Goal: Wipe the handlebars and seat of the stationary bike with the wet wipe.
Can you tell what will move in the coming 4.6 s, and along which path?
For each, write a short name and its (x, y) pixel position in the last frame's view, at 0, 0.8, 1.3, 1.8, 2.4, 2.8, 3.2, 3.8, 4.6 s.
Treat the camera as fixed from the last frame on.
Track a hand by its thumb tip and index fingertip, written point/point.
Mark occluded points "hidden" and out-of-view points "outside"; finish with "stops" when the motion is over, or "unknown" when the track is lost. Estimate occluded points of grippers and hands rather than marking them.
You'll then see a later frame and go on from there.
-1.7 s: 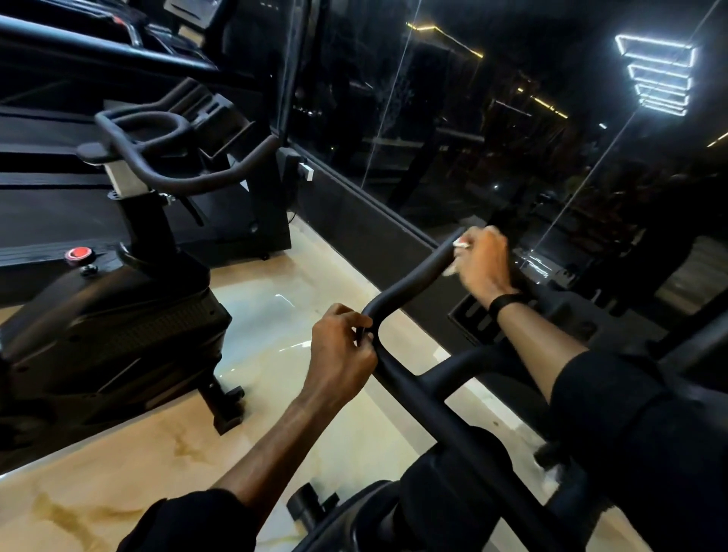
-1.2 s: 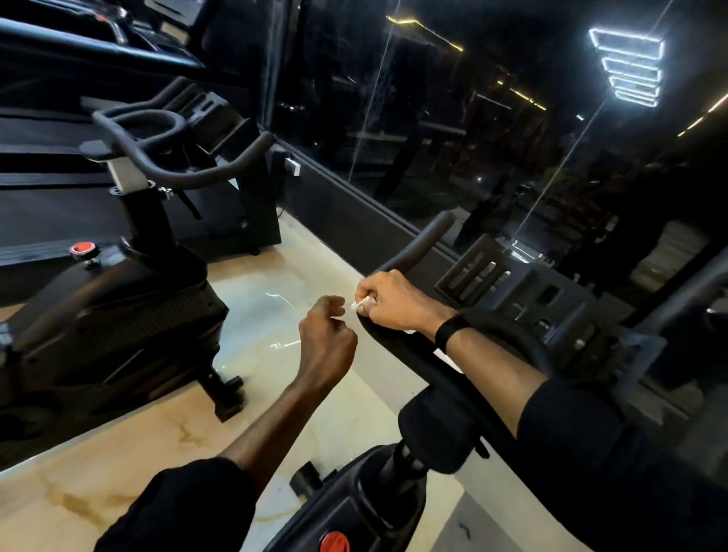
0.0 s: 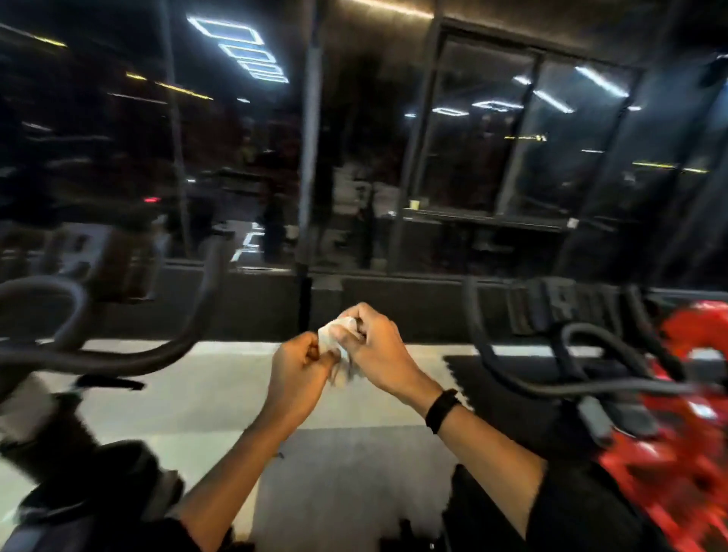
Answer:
white wet wipe: (337, 345) (500, 314) (467, 318) (589, 400) (660, 393) (685, 391) (665, 346) (625, 315) (638, 371)
left hand: (331, 351)/(326, 362) (447, 330)/(448, 324) (465, 327)/(466, 319) (551, 353)/(555, 356) (579, 357)/(583, 362) (602, 342)/(599, 350) (600, 326)/(596, 331) (599, 327)/(593, 332) (547, 320)/(547, 321)
right hand: (333, 330)/(335, 325) (499, 306)/(497, 311) (481, 340)/(471, 327) (612, 411)/(588, 401) (675, 417)/(658, 392) (700, 401)/(686, 389) (671, 352)/(664, 352) (638, 323)/(633, 325) (640, 381)/(636, 376)

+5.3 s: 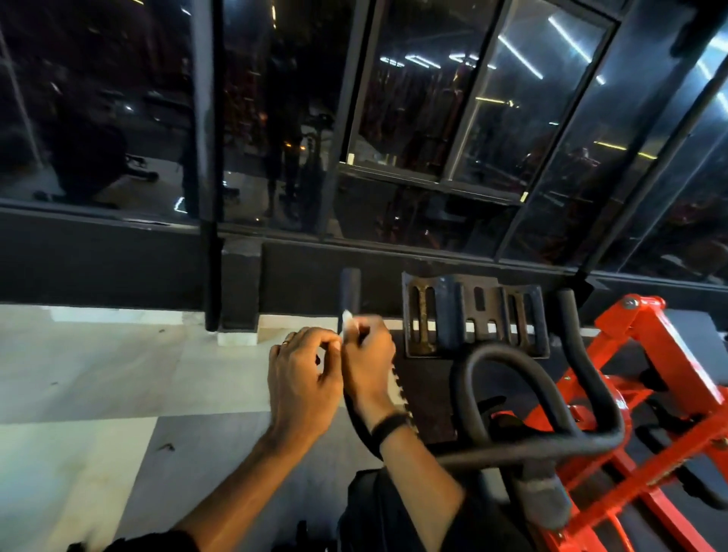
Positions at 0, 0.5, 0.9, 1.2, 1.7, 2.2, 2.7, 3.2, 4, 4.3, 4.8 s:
white wet wipe: (347, 322) (359, 379) (470, 429) (464, 434) (545, 374) (567, 427) (495, 369) (519, 419) (523, 488) (518, 494) (509, 455)
left hand: (332, 341)/(338, 342) (343, 336)/(349, 339) (403, 350)/(408, 351) (430, 357)/(434, 358) (471, 357)/(479, 359) (475, 373)/(480, 374) (459, 359)/(465, 357) (464, 365)/(469, 365) (490, 386)/(491, 389) (489, 394)/(487, 399) (463, 388)/(461, 390)
right hand: (350, 321)/(346, 321) (369, 383)/(369, 391) (454, 405)/(469, 410) (458, 413)/(451, 408) (560, 381)/(549, 370) (567, 417)/(572, 428) (496, 364)/(495, 363) (543, 413)/(533, 416) (555, 516)/(533, 492) (530, 522)/(507, 499) (521, 432)/(522, 443)

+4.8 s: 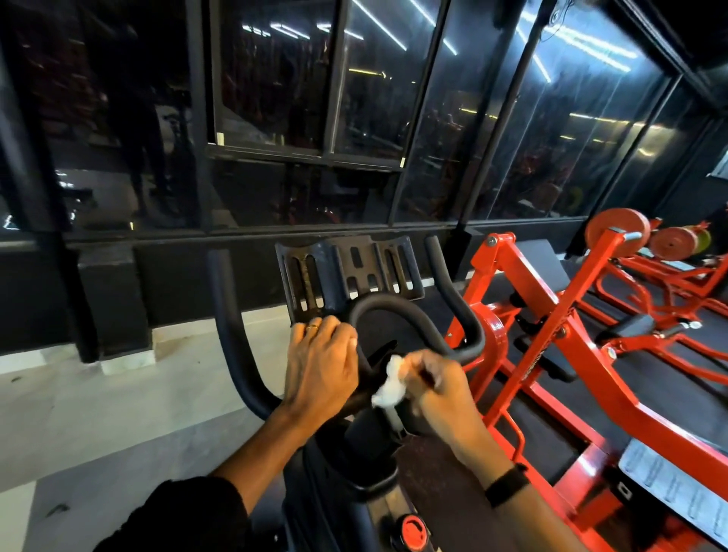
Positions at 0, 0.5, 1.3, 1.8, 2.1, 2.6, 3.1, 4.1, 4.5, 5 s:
white wet wipe: (390, 384) (313, 245) (311, 272) (310, 288) (277, 263) (367, 351) (474, 505) outside outside hidden
left hand: (345, 338)/(346, 341) (282, 319)/(266, 300) (278, 306)/(256, 289) (279, 304)/(256, 288) (277, 306)/(254, 288) (321, 334)/(312, 311) (490, 519)/(480, 490) outside outside outside
right hand: (398, 362)/(398, 370) (326, 255)/(314, 246) (311, 308)/(306, 304) (306, 301)/(296, 301) (280, 269)/(270, 264) (363, 341)/(386, 349) (472, 506)/(476, 472) outside outside unknown

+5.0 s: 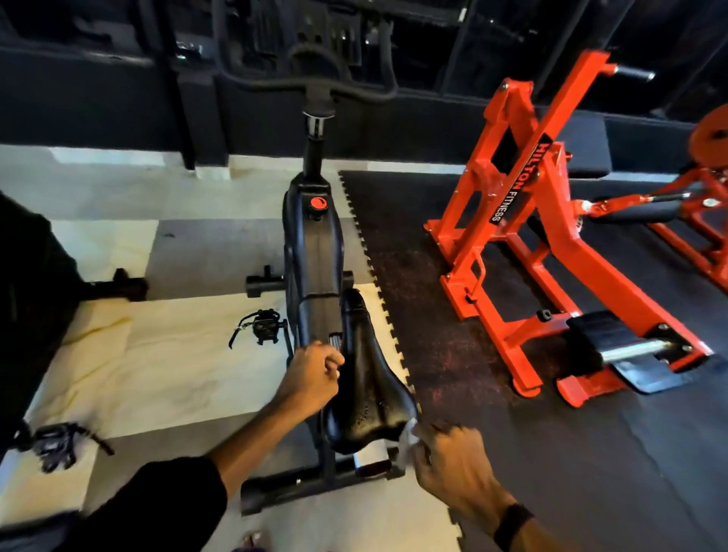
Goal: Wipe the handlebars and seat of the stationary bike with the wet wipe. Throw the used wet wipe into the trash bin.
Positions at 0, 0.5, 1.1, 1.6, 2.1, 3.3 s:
white wet wipe: (407, 439) (352, 335) (346, 308) (301, 490) (314, 419) outside
left hand: (324, 373)/(340, 367) (307, 382)/(326, 369) (305, 384)/(321, 371) (294, 379)/(309, 367) (293, 374)/(307, 359) outside
right hand: (414, 432)/(408, 428) (374, 364)/(359, 349) (360, 310)/(345, 305) (317, 440)/(303, 444) (330, 437)/(318, 427) outside

